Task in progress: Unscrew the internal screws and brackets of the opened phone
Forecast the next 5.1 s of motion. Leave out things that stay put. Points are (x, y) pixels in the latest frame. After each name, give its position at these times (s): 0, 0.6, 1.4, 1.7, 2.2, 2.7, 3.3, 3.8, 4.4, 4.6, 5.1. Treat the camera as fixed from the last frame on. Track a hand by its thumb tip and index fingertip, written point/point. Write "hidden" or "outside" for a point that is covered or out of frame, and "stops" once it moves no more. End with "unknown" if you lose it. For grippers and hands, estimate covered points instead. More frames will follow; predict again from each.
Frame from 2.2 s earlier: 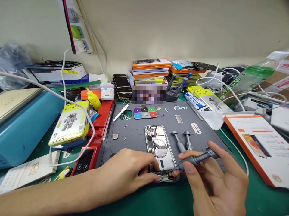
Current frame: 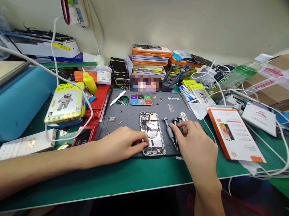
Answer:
grey precision screwdriver: (177, 129) (166, 126) stops
grey precision screwdriver with dark cap: (183, 127) (187, 134) (168, 143) (161, 142) (158, 142) (159, 143) (161, 142) (160, 142) (160, 141) (162, 141) (164, 142)
right hand: (172, 123)/(179, 128) (188, 130)/(195, 124) (163, 144)/(175, 131) (158, 145)/(169, 130) (152, 145)/(165, 130) (156, 146)/(167, 134) (161, 148)/(169, 134) (160, 149)/(168, 133) (162, 148)/(172, 132) (160, 147)/(173, 131) (163, 147)/(176, 129)

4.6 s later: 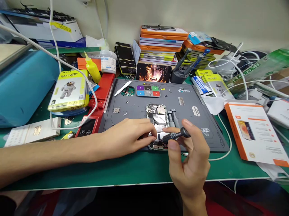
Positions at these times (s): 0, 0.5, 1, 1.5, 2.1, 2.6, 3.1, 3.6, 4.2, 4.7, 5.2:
grey precision screwdriver with dark cap: (173, 137) (175, 138) (195, 144) (185, 136) (184, 137) (185, 137) (184, 136) (184, 137) (185, 136) (188, 137) (178, 136)
left hand: (154, 137)/(154, 140) (153, 137)/(154, 139) (154, 142)/(153, 142) (153, 142)/(154, 143) (154, 143)/(154, 142) (155, 143)/(154, 143) (156, 142)/(151, 140) (152, 129)/(151, 132) (144, 121)/(140, 122) (139, 116)/(139, 119) (151, 119)/(147, 123)
right hand: (169, 143)/(189, 126) (173, 144)/(193, 125) (181, 143)/(220, 131) (182, 139)/(205, 120) (180, 139)/(200, 120) (180, 139)/(201, 120) (180, 139)/(201, 120) (182, 139)/(200, 119) (182, 138)/(200, 118) (179, 139)/(204, 126) (172, 140)/(187, 127)

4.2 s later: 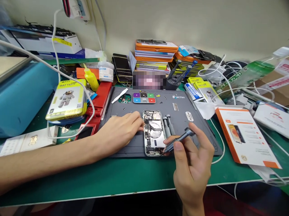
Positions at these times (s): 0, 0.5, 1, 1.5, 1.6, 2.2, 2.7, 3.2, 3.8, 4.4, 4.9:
grey precision screwdriver with dark cap: (178, 140) (180, 142) (172, 141) (190, 144) (188, 144) (175, 140) (176, 141) (175, 141) (177, 142) stops
left hand: (140, 127)/(137, 128) (135, 122)/(136, 125) (147, 125)/(143, 129) (151, 143)/(152, 142) (150, 140)/(153, 140) (150, 143)/(154, 139) (151, 144)/(158, 140) (148, 146)/(161, 145) (152, 151)/(158, 140) (149, 139)/(146, 141) (149, 141)/(141, 145)
right hand: (175, 143)/(190, 124) (173, 144)/(193, 131) (167, 145)/(179, 132) (194, 142)/(208, 129) (193, 141)/(204, 127) (180, 139)/(183, 125) (183, 137)/(186, 126) (182, 138)/(184, 126) (187, 139)/(188, 125) (170, 146)/(184, 131) (170, 144)/(183, 128)

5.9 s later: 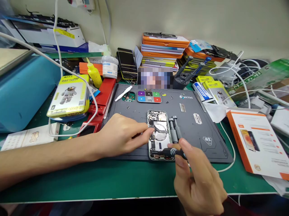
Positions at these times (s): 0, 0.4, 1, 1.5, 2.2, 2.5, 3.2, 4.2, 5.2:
left hand: (151, 131)/(143, 139) (148, 122)/(142, 131) (143, 120)/(144, 121) (140, 128)/(139, 129) (149, 120)/(147, 122) (151, 131)/(145, 137) (152, 133)/(147, 135) (155, 139)/(151, 135) (157, 144)/(148, 148)
right hand: (175, 153)/(188, 144) (178, 149)/(185, 139) (180, 153)/(187, 144) (178, 153)/(186, 144) (173, 154)/(189, 144) (172, 152)/(191, 143) (177, 153)/(189, 142) (175, 153)/(193, 141) (171, 153)/(188, 146)

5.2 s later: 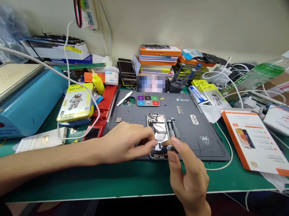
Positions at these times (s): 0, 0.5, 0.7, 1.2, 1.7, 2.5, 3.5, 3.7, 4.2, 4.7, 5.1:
grey precision screwdriver with dark cap: (169, 148) (169, 149) (169, 148) (175, 150) (202, 163) (200, 162) (199, 158) (199, 158) (201, 160) (194, 161) (194, 162)
left hand: (155, 143)/(148, 147) (157, 146)/(150, 151) (157, 148)/(153, 150) (156, 151)/(156, 151) (158, 149)/(159, 150) (158, 151)/(160, 150) (158, 148)/(160, 147) (157, 148)/(159, 147) (158, 145)/(160, 145) (160, 139)/(159, 141) (162, 142)/(162, 143)
right hand: (169, 151)/(179, 140) (170, 150)/(176, 139) (170, 150)/(177, 137) (166, 149)/(182, 136) (187, 156)/(227, 151) (184, 158)/(225, 151) (184, 155)/(221, 150) (183, 154)/(221, 148) (181, 154)/(217, 149) (177, 156)/(198, 168) (178, 155)/(202, 169)

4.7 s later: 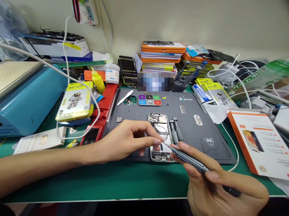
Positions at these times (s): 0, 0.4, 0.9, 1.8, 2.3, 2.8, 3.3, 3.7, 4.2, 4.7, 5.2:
grey precision screwdriver with dark cap: (198, 166) (199, 167) (201, 168) (198, 153) (175, 147) (169, 148) (161, 145) (159, 148) (162, 150) stops
left hand: (162, 142)/(161, 144) (164, 145)/(164, 146) (163, 147)/(165, 147) (152, 117)/(157, 124) (151, 119)/(158, 125) (149, 124)/(156, 126) (149, 125)/(157, 128) (150, 124)/(157, 128) (150, 127)/(158, 130) stops
right hand: (179, 160)/(203, 174) (181, 159)/(208, 175) (184, 160)/(211, 176) (185, 148)/(225, 133) (166, 146)/(182, 127) (162, 146)/(173, 129) (165, 149)/(169, 133) (163, 149)/(163, 134) (165, 152)/(165, 137) (163, 149)/(160, 135) (165, 149)/(160, 136)

